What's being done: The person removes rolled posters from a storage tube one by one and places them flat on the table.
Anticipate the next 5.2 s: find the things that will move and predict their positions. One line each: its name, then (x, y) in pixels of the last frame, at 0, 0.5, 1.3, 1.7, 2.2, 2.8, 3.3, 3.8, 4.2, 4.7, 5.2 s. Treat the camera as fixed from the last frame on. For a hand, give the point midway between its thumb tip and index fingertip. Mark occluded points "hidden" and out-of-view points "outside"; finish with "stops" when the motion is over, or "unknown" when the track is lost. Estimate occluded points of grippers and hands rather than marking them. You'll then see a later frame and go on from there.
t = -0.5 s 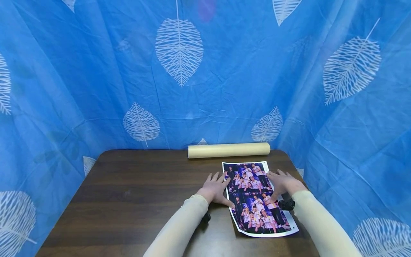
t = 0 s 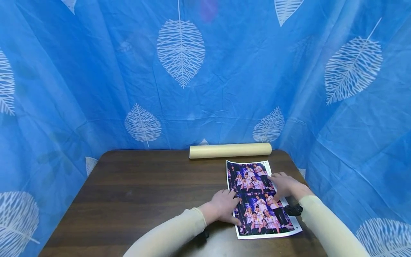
group photo poster: (259, 197) (257, 195) (257, 195) (257, 194) (267, 194) (274, 194) (275, 188) (280, 189) stops
left hand: (241, 212) (239, 217) (240, 217) (240, 216) (250, 214) (259, 212) (260, 200) (217, 167) (189, 155) (186, 157) (185, 159)
right hand: (271, 190) (276, 208) (276, 210) (276, 209) (287, 209) (295, 209) (285, 188) (253, 163) (217, 156) (210, 153) (207, 152)

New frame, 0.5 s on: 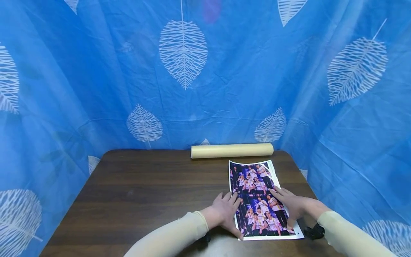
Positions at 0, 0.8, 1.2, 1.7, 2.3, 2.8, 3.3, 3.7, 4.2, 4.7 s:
group photo poster: (261, 197) (261, 198) (260, 196) (271, 196) (278, 196) (278, 190) (284, 191) stops
left hand: (243, 219) (243, 219) (243, 218) (254, 217) (263, 215) (264, 202) (220, 169) (191, 157) (188, 159) (187, 161)
right hand: (279, 210) (280, 212) (280, 211) (291, 211) (299, 211) (289, 189) (256, 164) (220, 158) (212, 154) (209, 154)

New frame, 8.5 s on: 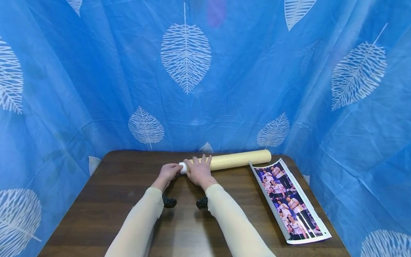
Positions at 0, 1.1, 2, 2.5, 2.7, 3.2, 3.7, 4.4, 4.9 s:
rolled white poster: (183, 168) (180, 172) (179, 171) (177, 171) (177, 171) stops
left hand: (183, 167) (179, 172) (177, 173) (174, 172) (173, 172) (171, 171) (168, 170) stops

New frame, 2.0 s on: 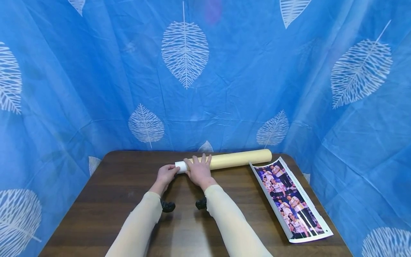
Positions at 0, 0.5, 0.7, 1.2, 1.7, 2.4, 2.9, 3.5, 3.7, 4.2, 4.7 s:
rolled white poster: (180, 167) (179, 167) (178, 167) (177, 167) (177, 168) (175, 167) (176, 167) (176, 166) (175, 167) (174, 167) (172, 167)
left hand: (179, 168) (176, 168) (175, 167) (173, 167) (170, 166) (167, 165) (168, 165) (168, 165) (167, 165) (163, 166) (160, 166)

